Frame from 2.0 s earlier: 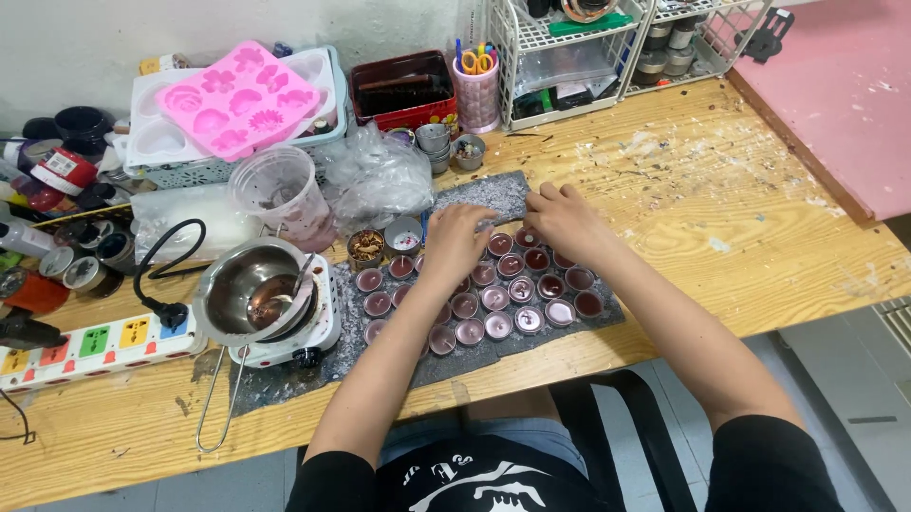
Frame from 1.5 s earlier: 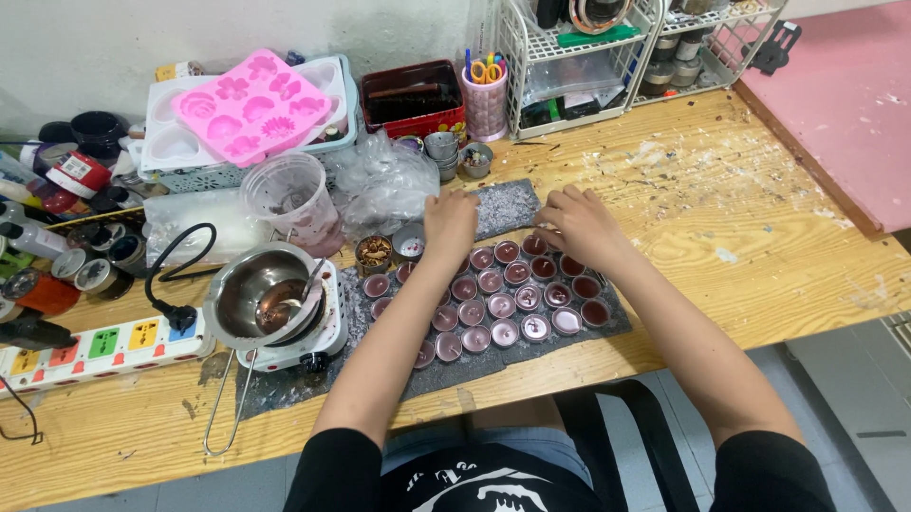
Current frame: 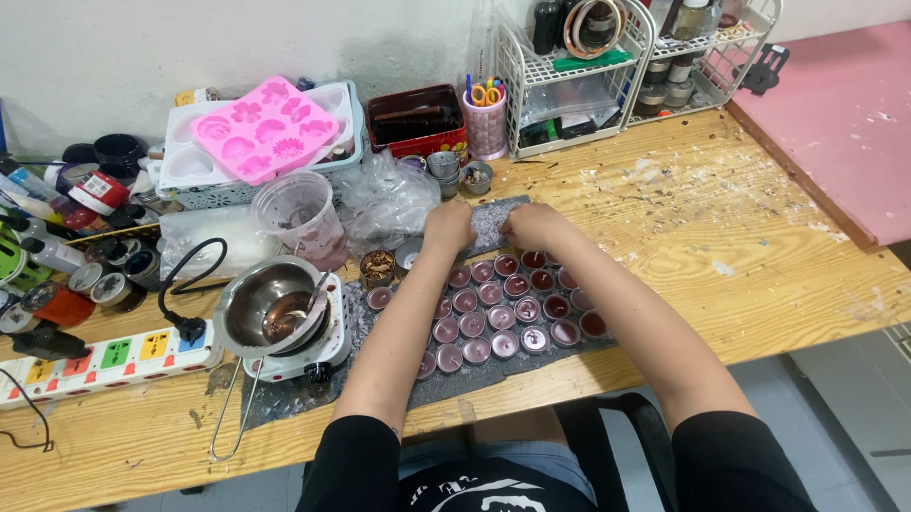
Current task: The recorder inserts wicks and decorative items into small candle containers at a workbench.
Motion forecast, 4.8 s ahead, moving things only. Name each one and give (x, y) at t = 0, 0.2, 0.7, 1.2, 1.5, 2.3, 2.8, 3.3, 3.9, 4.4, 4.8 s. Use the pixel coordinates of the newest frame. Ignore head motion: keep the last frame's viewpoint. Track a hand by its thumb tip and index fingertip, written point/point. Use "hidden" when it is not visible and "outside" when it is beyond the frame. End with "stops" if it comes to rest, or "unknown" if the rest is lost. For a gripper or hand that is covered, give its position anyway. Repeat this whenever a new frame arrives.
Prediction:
short candle wick: hidden hidden hidden (514, 258) (517, 259) (535, 261) hidden hidden hidden hidden hidden
left hand: (467, 231)/(461, 223) (468, 224)/(460, 220) (486, 222)/(490, 222) (504, 255)/(514, 257) (508, 260)/(519, 263) (537, 283)/(530, 256) (495, 279)/(486, 257) (434, 264)/(428, 251) (462, 263)/(465, 264) (458, 252)/(457, 247) (474, 265)/(475, 250)
right hand: (510, 237)/(502, 235) (511, 240)/(500, 236) (513, 213)/(506, 186) (524, 274)/(519, 254) (533, 269)/(525, 257) (541, 266)/(558, 255) (553, 248)/(558, 244) (528, 239)/(530, 228) (451, 233)/(453, 224) (455, 210)/(458, 201) (489, 266)/(485, 260)

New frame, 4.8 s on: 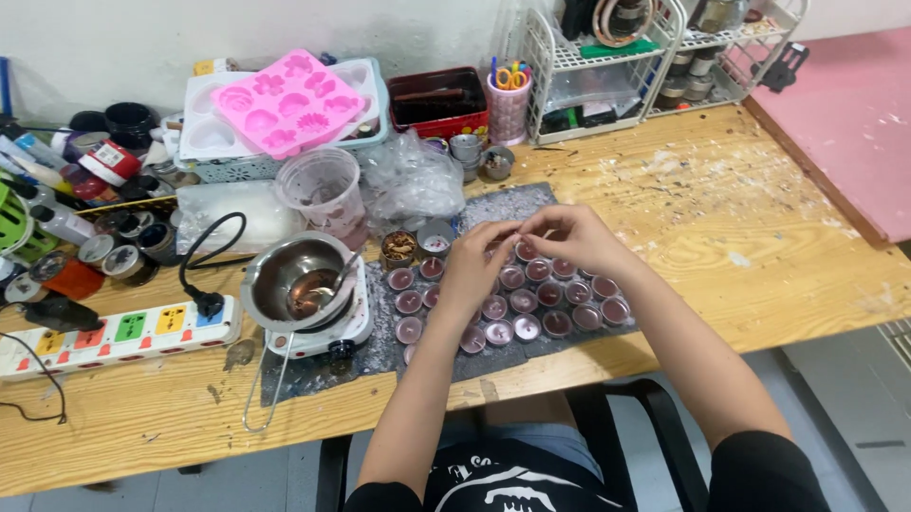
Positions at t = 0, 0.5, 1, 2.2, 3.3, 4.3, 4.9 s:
short candle wick: (518, 235) (554, 263) (559, 267) hidden hidden hidden hidden
left hand: (518, 239)/(519, 224) (549, 273)/(549, 259) (550, 283)/(550, 262) (445, 243)/(442, 230) (473, 248)/(471, 243) (551, 299)/(545, 309) (551, 288)/(546, 301)
right hand: (528, 242)/(524, 237) (568, 272)/(566, 260) (577, 270)/(596, 264) (557, 240)/(556, 228) (486, 224)/(485, 221) (561, 296)/(559, 282) (570, 304)/(568, 293)

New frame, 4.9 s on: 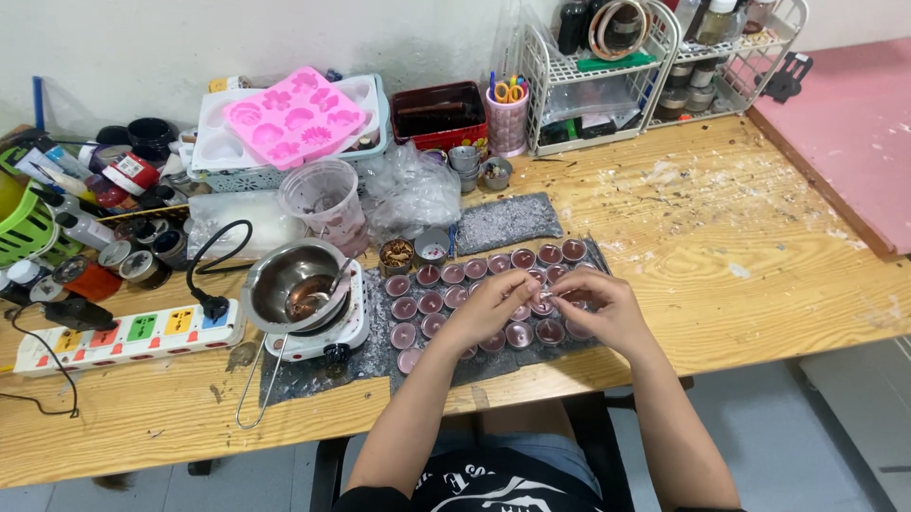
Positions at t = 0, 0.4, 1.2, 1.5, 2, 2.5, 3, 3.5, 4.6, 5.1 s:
short candle wick: (545, 292) (546, 283) (540, 287) (543, 286) (547, 286) (548, 282) (543, 280) (548, 275) (600, 270) (593, 278)
left hand: (536, 287)/(533, 300) (535, 283)/(541, 272) (529, 272)/(533, 251) (536, 294)/(545, 276) (540, 288)/(541, 277) (538, 287)/(538, 276) (537, 285)/(540, 267) (541, 286)/(540, 275) (593, 289)/(594, 270) (565, 283)/(571, 263)
right hand: (557, 304)/(555, 293) (555, 296)/(555, 284) (548, 298)/(547, 286) (549, 297)/(549, 284) (549, 294)/(547, 283) (550, 292)/(553, 278) (552, 292)/(551, 278) (556, 285)/(557, 270) (604, 284)/(609, 274) (598, 288)/(598, 279)

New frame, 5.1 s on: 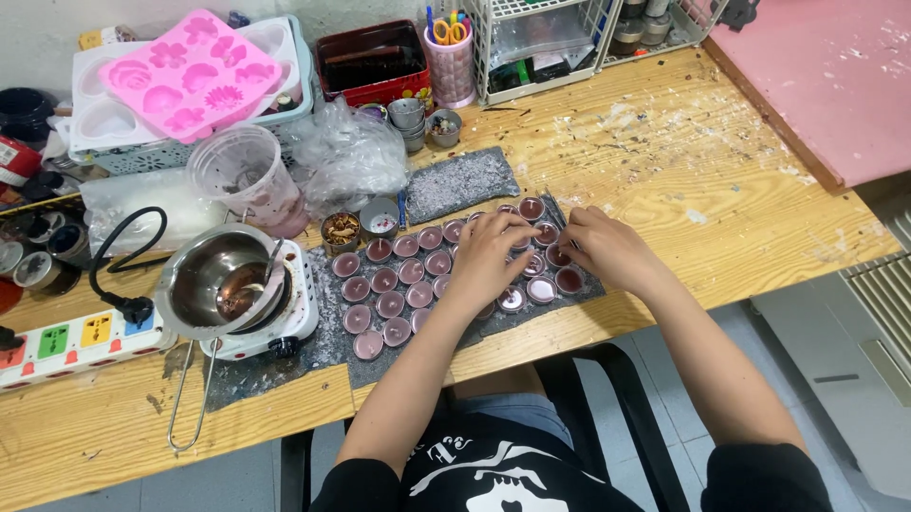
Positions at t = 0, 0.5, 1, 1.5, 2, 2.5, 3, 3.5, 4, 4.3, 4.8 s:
short candle wick: hidden hidden hidden hidden (445, 198) (520, 246) (528, 258) (535, 253) (544, 270) (548, 276) (546, 278)
left hand: (530, 257)/(536, 234) (494, 247)/(488, 228) (407, 212)/(410, 200) (409, 203)/(409, 185) (440, 211)/(436, 204) (514, 256)/(514, 246) (529, 272)/(534, 254) (529, 263)/(526, 249) (542, 282)/(536, 270) (546, 290)/(544, 275) (528, 288)/(540, 270)
right hand: (565, 258)/(565, 248) (531, 227)/(533, 214) (422, 201)/(426, 193) (426, 192)/(430, 182) (452, 200)/(457, 202) (529, 254)/(522, 240) (540, 268)/(537, 255) (546, 265)/(533, 250) (552, 284)/(551, 266) (552, 287)/(560, 275) (552, 290)/(554, 278)

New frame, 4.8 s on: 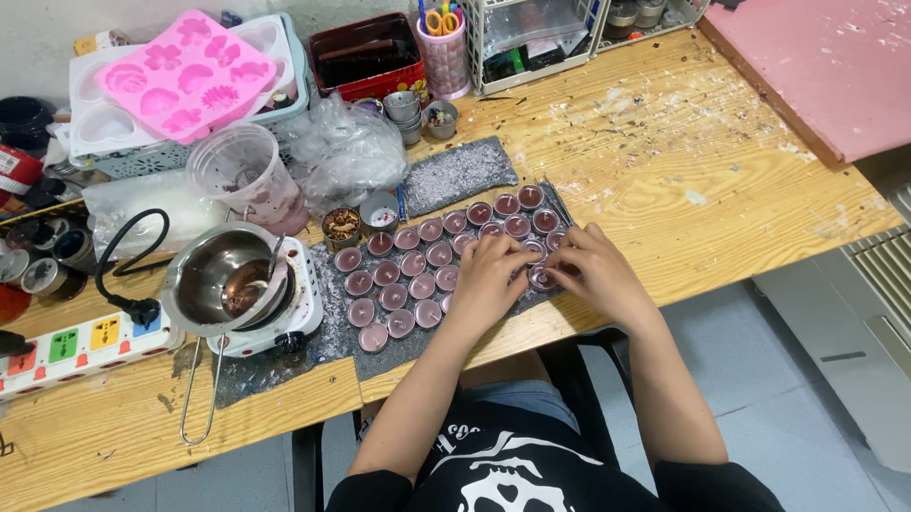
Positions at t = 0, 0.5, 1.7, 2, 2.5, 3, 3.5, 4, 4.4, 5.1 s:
short candle wick: hidden hidden hidden hidden hidden (427, 189) (488, 239) (515, 253) (544, 252) (575, 264)
left hand: (526, 277)/(538, 258) (529, 278)/(537, 263) (413, 209)/(413, 203) (412, 210)/(413, 204) (417, 209)/(414, 201) (427, 206)/(429, 197) (485, 250)/(487, 230) (505, 265)/(512, 249) (524, 260)/(520, 253) (545, 273)/(546, 261)
right hand: (550, 278)/(552, 266) (548, 279)/(548, 267) (431, 206)/(423, 193) (425, 213)/(419, 190) (428, 201)/(427, 188) (434, 188)/(427, 181) (498, 257)/(492, 244) (530, 263)/(530, 250) (566, 260)/(581, 252) (583, 274)/(589, 268)

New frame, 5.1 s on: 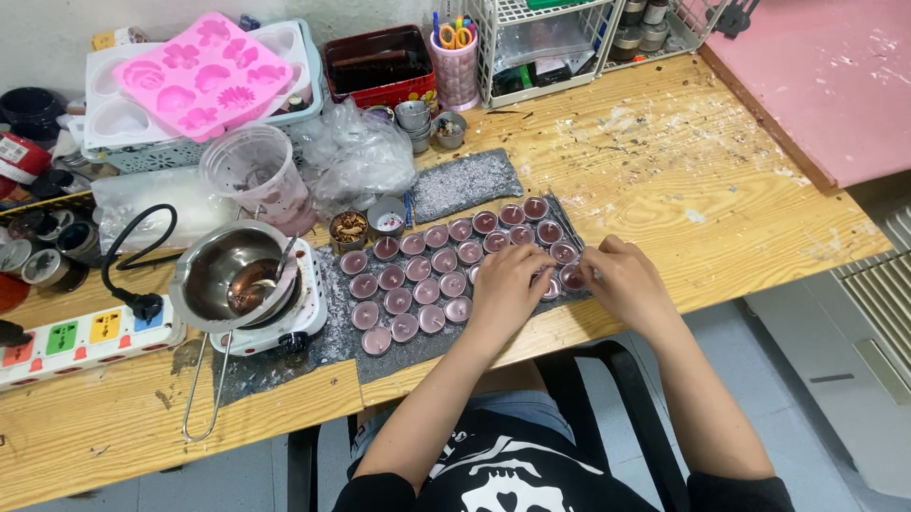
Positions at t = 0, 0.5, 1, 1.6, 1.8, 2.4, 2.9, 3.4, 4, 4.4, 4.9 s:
metal spoon: (276, 276) (276, 276) (276, 276) (276, 276) (276, 276) (276, 276) (271, 267) (262, 277) (277, 270) (292, 255) (319, 234)
left hand: (549, 276)/(550, 265) (533, 278)/(536, 266) (468, 270)/(461, 262) (396, 293)/(394, 281) (404, 281)/(391, 261) (408, 258)/(399, 262) (286, 332)/(275, 313) (223, 359)/(195, 341) (222, 357)/(197, 348) (220, 358)/(193, 346) (212, 357)/(178, 342)
right hand: (585, 279)/(591, 273) (578, 268)/(586, 267) (559, 258)/(563, 247) (437, 255)/(436, 245) (415, 234)/(410, 225) (338, 231)/(332, 214) (283, 234)/(269, 226) (263, 308)/(250, 292) (288, 274)/(278, 259) (326, 233)/(317, 227) (372, 192)/(361, 195)

